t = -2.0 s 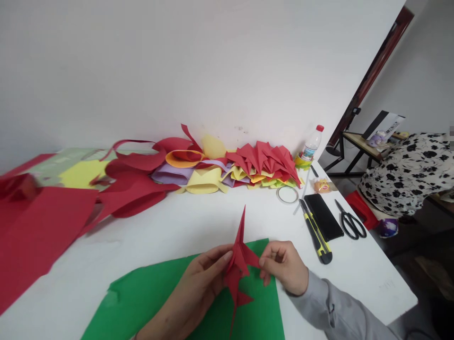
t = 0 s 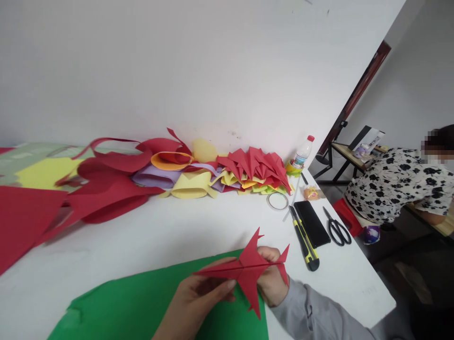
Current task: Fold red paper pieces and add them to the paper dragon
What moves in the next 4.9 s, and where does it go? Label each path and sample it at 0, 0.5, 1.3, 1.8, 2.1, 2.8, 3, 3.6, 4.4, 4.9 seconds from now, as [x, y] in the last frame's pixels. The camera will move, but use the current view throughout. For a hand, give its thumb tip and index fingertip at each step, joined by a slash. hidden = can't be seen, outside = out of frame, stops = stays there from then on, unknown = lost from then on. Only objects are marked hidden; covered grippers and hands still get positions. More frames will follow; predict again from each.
red folded paper airplane: [248, 268] [245, 265] [248, 261] [277, 225] [277, 225] [277, 225] [277, 225] [276, 225] [270, 232] [273, 230]
left hand: [241, 280]/[240, 270] [235, 278]/[236, 264] [228, 275]/[226, 255] [224, 268]/[218, 249] [224, 270]/[218, 250] [226, 268]/[219, 251] stops
right hand: [237, 279]/[250, 269] [236, 274]/[238, 269] [244, 265]/[249, 255] [272, 229]/[277, 223] [272, 229]/[279, 226] [271, 228]/[277, 227] [271, 229]/[277, 227] [269, 229]/[276, 228] [264, 240]/[271, 230] [274, 233]/[270, 225]

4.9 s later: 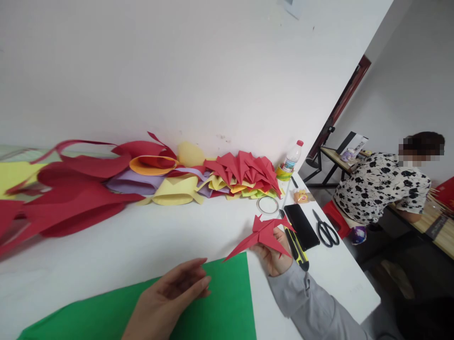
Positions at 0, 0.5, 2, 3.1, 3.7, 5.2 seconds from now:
red folded paper airplane: [262, 234] [241, 261] [238, 255] [197, 273] [208, 281] [207, 280]
left hand: [213, 276]/[205, 262] [216, 287]/[223, 276] [220, 274]/[216, 269] [209, 277]/[211, 265] [217, 284]/[222, 274] [217, 285]/[223, 268]

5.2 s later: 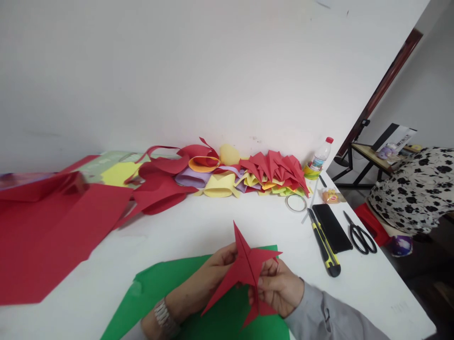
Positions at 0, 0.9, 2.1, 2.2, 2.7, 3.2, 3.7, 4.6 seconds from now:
red folded paper airplane: [248, 263] [248, 264] [254, 270] [258, 264] [257, 253] [261, 248] [264, 248] [267, 246]
left hand: [255, 269]/[260, 255] [256, 269]/[260, 254] [254, 264]/[247, 276] [251, 263]/[252, 272] [227, 253]/[234, 250] [231, 249]/[235, 236] [239, 252]/[237, 253] [234, 247]/[235, 237]
right hand: [256, 284]/[251, 278] [256, 284]/[253, 277] [255, 281]/[256, 265] [257, 273]/[260, 263] [263, 259]/[265, 252] [268, 255]/[272, 252] [271, 253]/[276, 241] [274, 248]/[275, 249]

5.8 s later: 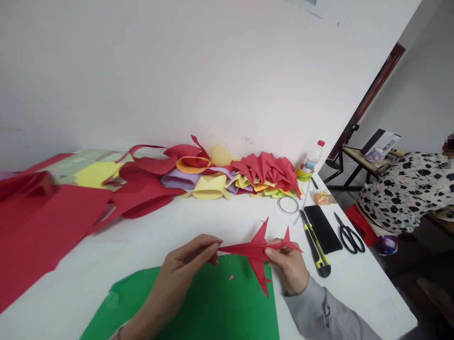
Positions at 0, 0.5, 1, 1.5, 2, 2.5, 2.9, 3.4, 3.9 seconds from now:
left hand: [220, 244]/[221, 249] [224, 251]/[223, 257] [223, 250]/[222, 253] [223, 251]/[221, 256] [221, 246]/[220, 248] [218, 237]/[216, 240] [224, 246]/[223, 248] [225, 250]/[221, 262] [230, 261]/[228, 259]

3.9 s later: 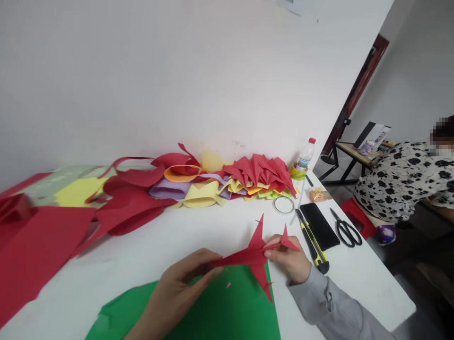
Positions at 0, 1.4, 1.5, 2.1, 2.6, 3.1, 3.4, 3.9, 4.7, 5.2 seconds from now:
red folded paper airplane: [255, 256] [253, 262] [253, 260] [252, 267] [250, 264] [259, 255] [264, 246] [273, 225] [258, 249] [251, 260]
left hand: [224, 269]/[223, 267] [230, 272]/[232, 280] [230, 271]/[230, 281] [234, 276]/[231, 288] [234, 273]/[231, 286] [226, 268]/[223, 281] [224, 266]/[221, 277] [217, 262]/[217, 261] [223, 263]/[225, 266] [231, 270]/[236, 269]
right hand: [263, 254]/[264, 250] [261, 262]/[259, 256] [260, 260]/[259, 255] [259, 265]/[260, 259] [258, 266]/[258, 259] [268, 252]/[269, 248] [273, 240]/[276, 238] [281, 228]/[283, 225] [268, 249]/[269, 244] [266, 255]/[269, 256]

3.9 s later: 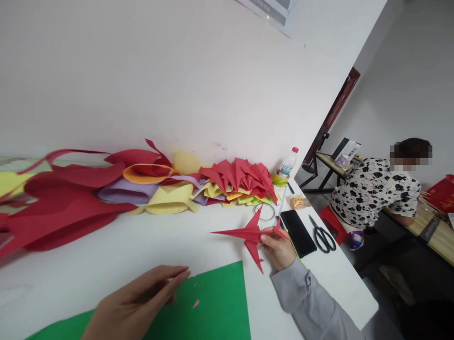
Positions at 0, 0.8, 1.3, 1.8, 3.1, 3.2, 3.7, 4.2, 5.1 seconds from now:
red folded paper airplane: [252, 234] [233, 261] [225, 273] [213, 288] [222, 274] [225, 270] [231, 262] [232, 264] [233, 257]
left hand: [183, 278]/[182, 278] [191, 279]/[192, 283] [201, 286]/[207, 285] [193, 299]/[207, 296] [185, 287]/[195, 283] [184, 286]/[193, 282] [180, 281]/[189, 278] [183, 281]/[192, 281] [179, 279]/[189, 275]
right hand: [260, 237]/[261, 234] [244, 260]/[246, 254] [242, 266]/[245, 268] [224, 302]/[220, 296] [243, 265]/[241, 266] [245, 260]/[244, 262] [251, 250]/[250, 254] [253, 247]/[250, 251] [255, 245]/[251, 247]

